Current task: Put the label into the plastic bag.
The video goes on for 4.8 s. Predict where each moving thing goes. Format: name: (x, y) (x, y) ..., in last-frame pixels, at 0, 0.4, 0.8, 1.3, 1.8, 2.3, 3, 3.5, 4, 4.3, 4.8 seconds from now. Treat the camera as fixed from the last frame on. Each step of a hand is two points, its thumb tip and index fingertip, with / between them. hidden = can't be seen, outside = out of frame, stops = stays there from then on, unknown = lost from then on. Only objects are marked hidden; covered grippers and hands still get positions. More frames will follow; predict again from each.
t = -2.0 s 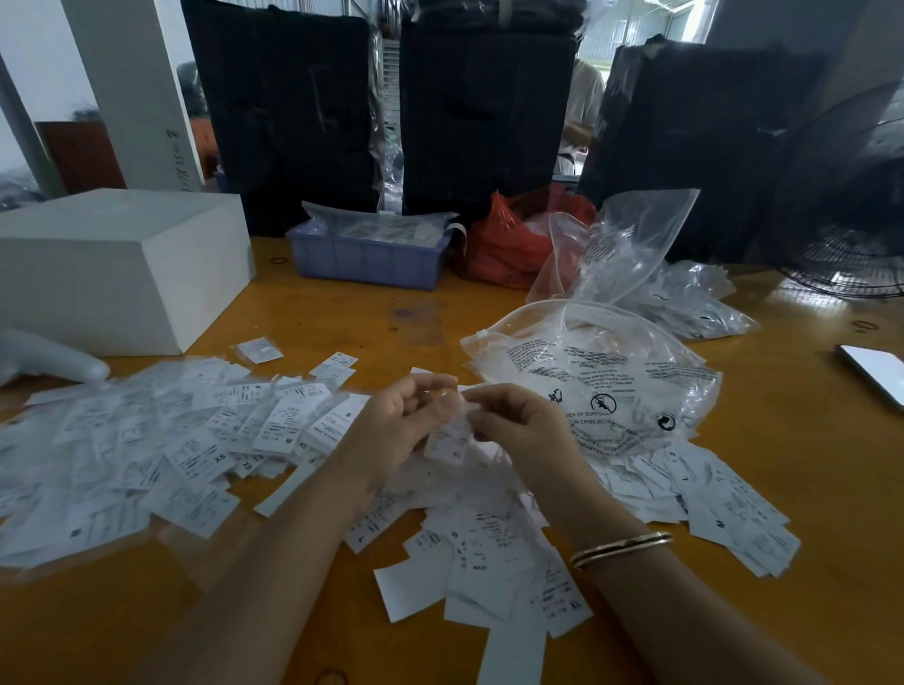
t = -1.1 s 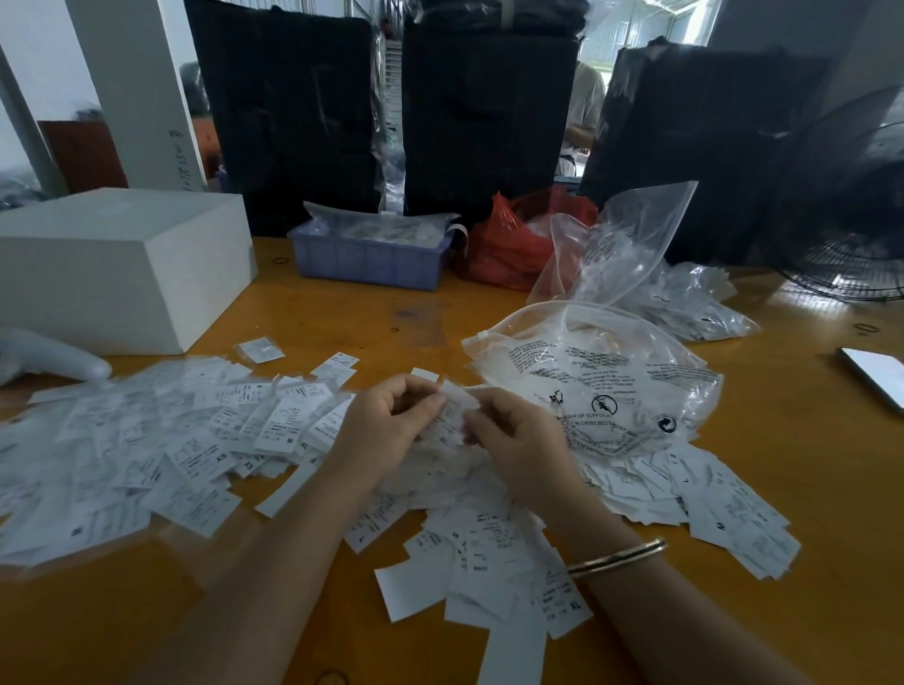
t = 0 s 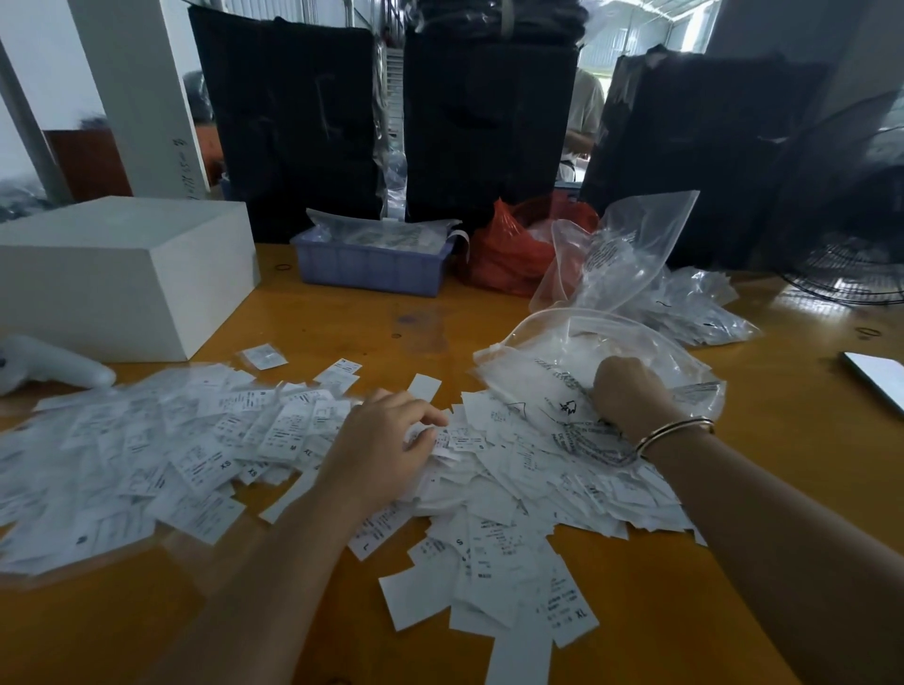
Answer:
small clear plastic bag: hidden hidden hidden (494, 362) (395, 374) (402, 383) (440, 404) (457, 409) (446, 389) (440, 383) (449, 385)
white printed label: hidden hidden hidden hidden hidden (452, 430) (471, 430) (464, 422) (513, 382) (516, 368) (527, 363)
left hand: (435, 422)/(448, 417) (437, 421)/(450, 418) (437, 421)/(451, 420) (437, 373)/(464, 391) (405, 376)/(406, 377) (409, 378)/(412, 373) (445, 394)/(457, 393) (460, 405)/(460, 403) (444, 390)/(445, 387) stops
right hand: (609, 385)/(605, 394) (619, 376)/(609, 372) (625, 375)/(605, 371) (513, 372)/(513, 339) (443, 444)/(428, 413) (460, 419)/(444, 408) (478, 420)/(466, 419) (482, 411)/(474, 396) (526, 391)/(527, 388) (532, 379)/(532, 376) (537, 375)/(538, 373)

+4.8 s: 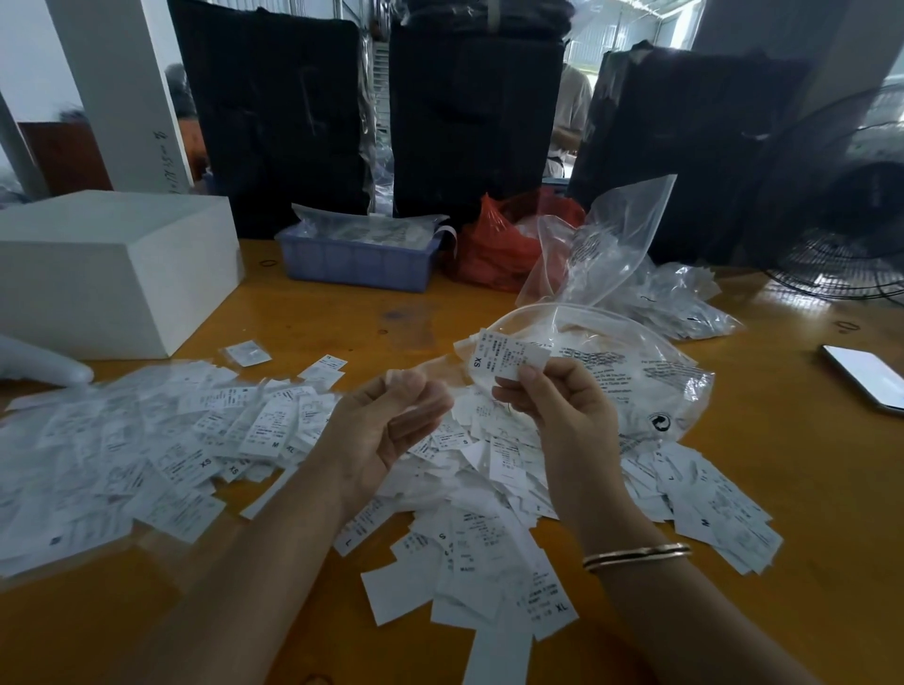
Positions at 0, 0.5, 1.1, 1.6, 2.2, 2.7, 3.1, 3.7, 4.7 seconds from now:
small clear plastic bag: (431, 380) (441, 403) (401, 392) (312, 401) hidden hidden hidden hidden hidden
white printed label: (508, 357) (459, 402) (401, 395) (312, 401) hidden hidden hidden hidden hidden
left hand: (419, 381)/(432, 383) (432, 393)/(433, 381) (416, 382)/(407, 368) (317, 400)/(300, 367) (383, 388)/(393, 380) (391, 394)/(405, 388) (397, 397)/(411, 391) (399, 397)/(413, 392) (390, 380)/(390, 372)
right hand: (519, 369)/(520, 366) (473, 407)/(473, 371) (476, 381)/(482, 333) (579, 379)/(591, 385) (572, 371)/(574, 370) (596, 375)/(587, 387) (582, 377)/(578, 389) (589, 329)/(584, 338) (470, 415)/(456, 410)

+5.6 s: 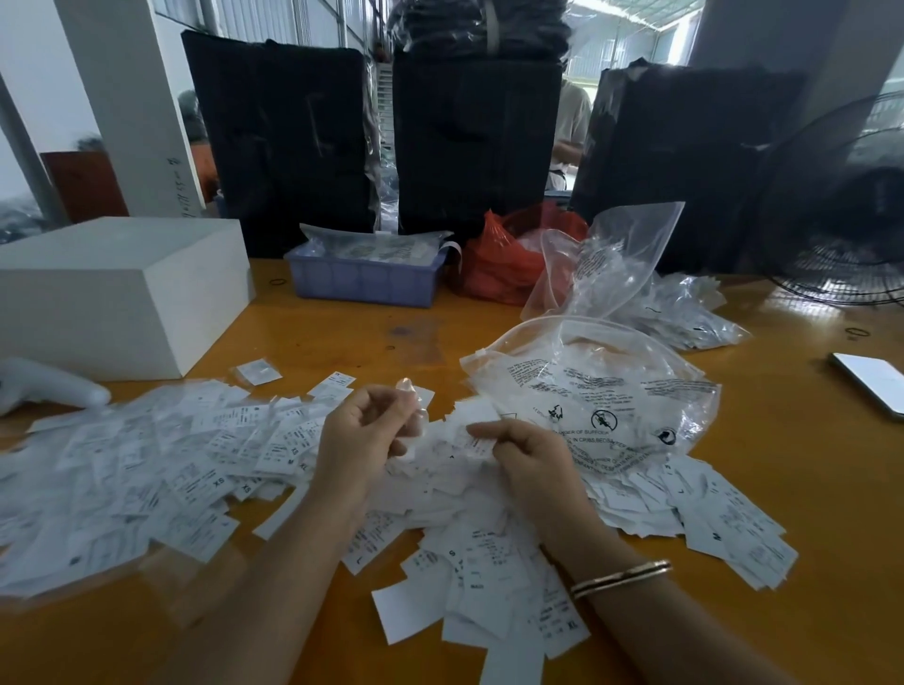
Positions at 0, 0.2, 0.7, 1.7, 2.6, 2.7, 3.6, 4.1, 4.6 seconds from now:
small clear plastic bag: (408, 404) (408, 409) (413, 416) (418, 404) (416, 403) (415, 403) (432, 407) (446, 409) (303, 391)
white printed label: hidden (464, 441) (478, 433) (488, 416) (474, 432) (472, 432) (470, 424) (445, 407) (300, 389)
left hand: (415, 392)/(412, 398) (407, 402)/(402, 379) (417, 408)/(413, 391) (434, 399)/(426, 376) (432, 400)/(425, 382) (430, 399)/(422, 382) (460, 410)/(454, 393) (468, 418)/(457, 419) (318, 392)/(279, 364)
right hand: (501, 446)/(466, 432) (487, 435)/(469, 422) (504, 430)/(487, 421) (473, 432)/(474, 432) (465, 428)/(455, 439) (464, 428)/(455, 439) (472, 419)/(461, 430) (472, 428)/(476, 433) (573, 332)/(556, 333)

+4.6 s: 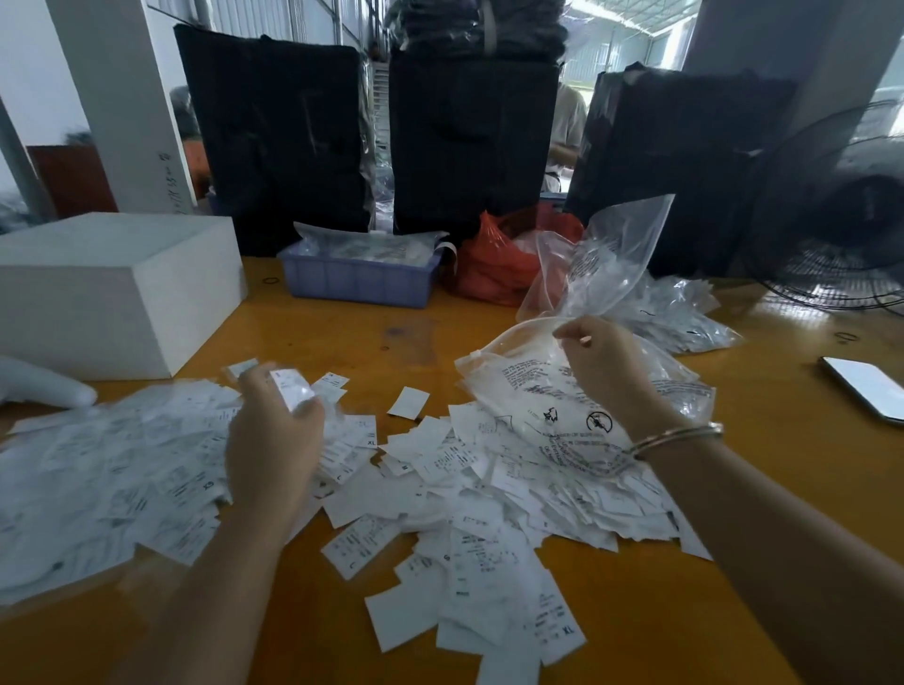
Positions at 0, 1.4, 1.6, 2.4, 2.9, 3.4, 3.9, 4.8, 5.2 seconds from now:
small clear plastic bag: (295, 393) (301, 426) stops
white printed label: (292, 390) (301, 426) stops
small clear plastic bag: hidden (451, 434) (432, 417) (417, 426) (422, 426) (429, 424) (443, 430) (433, 456) (448, 441)
white printed label: hidden hidden hidden (494, 427) (498, 403) (487, 421) (474, 430) (433, 456) (448, 441)
left hand: (311, 393)/(270, 364) (455, 427)/(451, 433) (415, 409)/(415, 412) (439, 419)/(441, 420) (441, 418)/(442, 415) (448, 423)/(447, 415) (459, 428)/(462, 425) (449, 411)/(449, 418) (441, 428)/(444, 402)
right hand: (568, 334)/(551, 335) (465, 421)/(478, 431) (464, 417)/(469, 422) (500, 425)/(517, 365) (507, 419)/(491, 423) (488, 422)/(492, 421) (491, 430)/(480, 425) (453, 446)/(438, 420) (481, 432)/(471, 414)

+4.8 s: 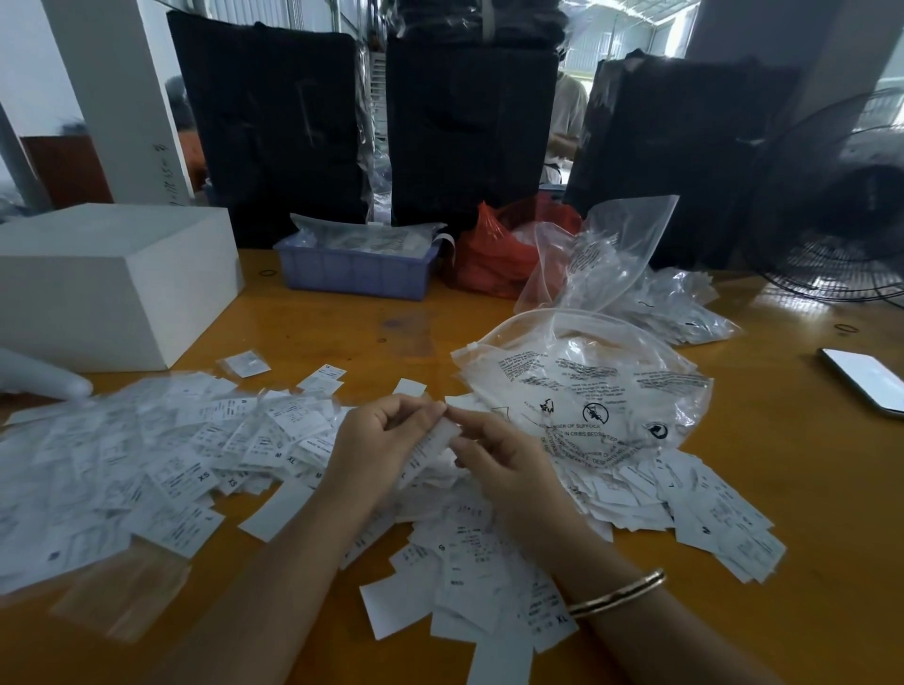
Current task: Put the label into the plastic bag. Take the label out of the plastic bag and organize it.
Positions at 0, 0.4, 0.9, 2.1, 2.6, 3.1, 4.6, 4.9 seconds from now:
small clear plastic bag: (428, 446) (444, 432) (289, 399) (288, 421) stops
white printed label: (428, 446) (444, 432) (289, 399) (288, 421) stops
small clear plastic bag: hidden hidden hidden (438, 414) (402, 389) (402, 397) (421, 418) (422, 424)
left hand: (445, 402)/(445, 409) (437, 418)/(440, 393) (275, 394)/(292, 371) (433, 412)/(444, 411) (403, 390)/(402, 389) (389, 405)/(397, 391) (447, 427)/(442, 407) (448, 431)/(446, 403)
right hand: (449, 437)/(434, 411) (478, 423)/(467, 404) (572, 363)/(582, 374) (455, 401)/(439, 420) (431, 463)/(419, 441) (433, 452)/(424, 450) (494, 396)/(490, 391) (482, 404)/(477, 401)

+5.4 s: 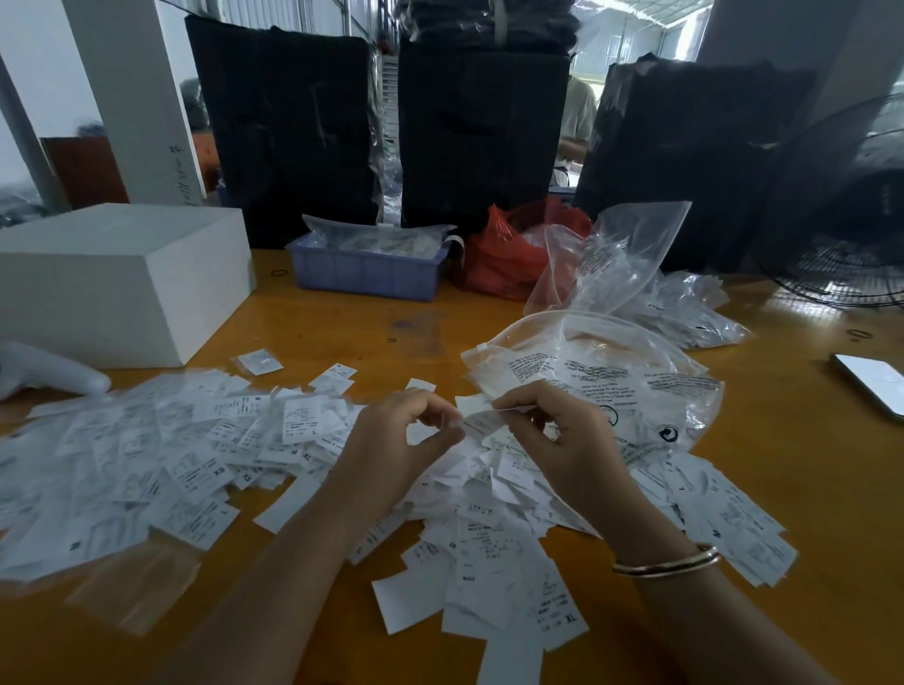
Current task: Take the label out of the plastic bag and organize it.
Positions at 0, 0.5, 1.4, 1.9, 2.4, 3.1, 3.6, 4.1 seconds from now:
small clear plastic bag: (441, 425) (436, 428) (457, 422) (331, 382) (314, 401) (289, 430) stops
white printed label: (487, 411) (490, 400) (459, 421) (331, 382) (314, 401) (289, 430) stops
small clear plastic bag: hidden hidden hidden hidden hidden (449, 398) (393, 394) (430, 422)
white printed label: hidden hidden hidden hidden hidden hidden (431, 435) (497, 391)
left hand: (467, 426)/(464, 423) (466, 434)/(463, 423) (473, 427)/(462, 410) (348, 379)/(324, 343) (341, 394)/(346, 370) (460, 394)/(459, 408) (393, 368)/(400, 373) (459, 421)/(447, 420)
right hand: (503, 410)/(494, 404) (507, 397)/(501, 391) (474, 417)/(466, 367) (577, 338)/(561, 320) (599, 381)/(593, 389) (471, 392)/(478, 402) (444, 448)/(431, 444) (508, 392)/(514, 385)

